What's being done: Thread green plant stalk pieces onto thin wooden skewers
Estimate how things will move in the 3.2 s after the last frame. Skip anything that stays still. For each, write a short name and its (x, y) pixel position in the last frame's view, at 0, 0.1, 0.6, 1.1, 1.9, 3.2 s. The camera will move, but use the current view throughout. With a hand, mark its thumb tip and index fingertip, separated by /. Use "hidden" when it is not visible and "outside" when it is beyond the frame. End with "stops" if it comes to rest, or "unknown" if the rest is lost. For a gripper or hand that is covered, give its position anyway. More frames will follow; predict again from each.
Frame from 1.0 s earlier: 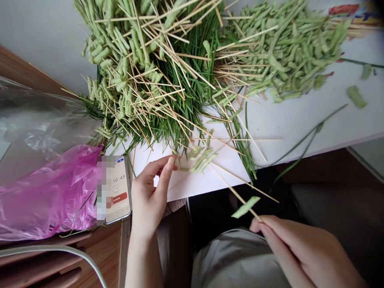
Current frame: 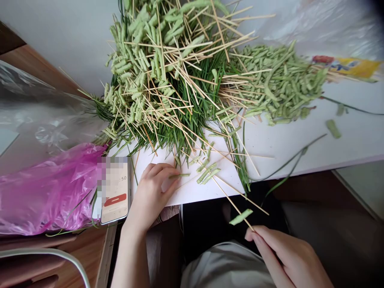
thin wooden skewer: (234, 206) (233, 205) (222, 206) (211, 208) (212, 206) (210, 204)
flat green stalk piece: (241, 217) (239, 216) (233, 221) (227, 227) stops
short thin green stalk piece: (182, 174) (180, 169) (175, 165) (175, 170) (179, 171) (175, 170)
left hand: (177, 178)/(180, 174) (175, 176)/(177, 173) (171, 171)/(170, 166) (171, 172)/(171, 168) (177, 173)/(175, 170) (174, 172)/(172, 168)

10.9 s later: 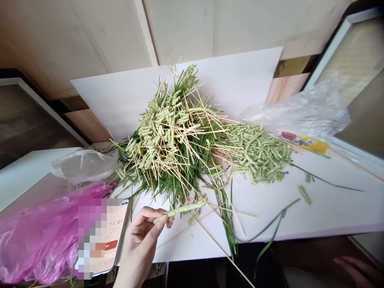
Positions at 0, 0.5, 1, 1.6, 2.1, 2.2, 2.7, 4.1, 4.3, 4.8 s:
long green stalk: (182, 210) (189, 211) (206, 216) (207, 232) (204, 242) (203, 242) (202, 223) (227, 194) (214, 212) (203, 219)
snapped green stalk piece: hidden hidden hidden hidden hidden hidden hidden (185, 229) (176, 219) hidden
left hand: (163, 219)/(162, 218) (172, 224)/(171, 222) (187, 233)/(194, 234) (197, 239)/(207, 233) (194, 250)/(198, 242) (194, 248)/(199, 241) (199, 225)/(201, 217) (183, 235)/(181, 239) (181, 221)/(179, 211) (207, 223)/(205, 218)

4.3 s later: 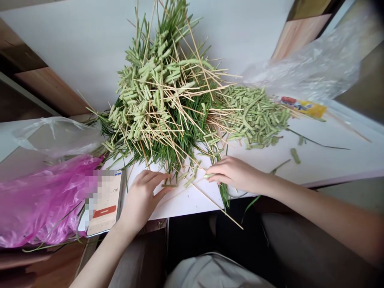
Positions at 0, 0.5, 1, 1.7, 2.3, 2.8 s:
long green stalk: (208, 176) (197, 181) (198, 183) hidden hidden hidden
left hand: (174, 186)/(172, 177) (201, 184)/(198, 180) (194, 184)/(197, 183) (159, 198)/(159, 203) (144, 209)/(147, 202) (172, 225)/(169, 224)
right hand: (207, 179)/(212, 183) (191, 181)/(201, 191) (199, 187)/(207, 196) (210, 170)/(214, 172) (221, 166)/(218, 158) (199, 210)/(201, 209)

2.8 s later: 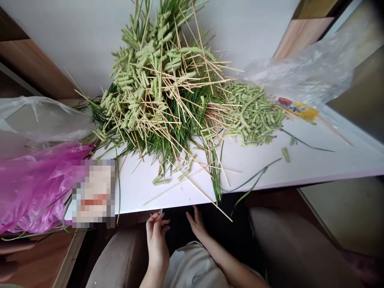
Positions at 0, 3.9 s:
left hand: (163, 215)/(159, 214) (161, 158)/(170, 150)
right hand: (190, 202)/(192, 201) (228, 177)/(215, 157)

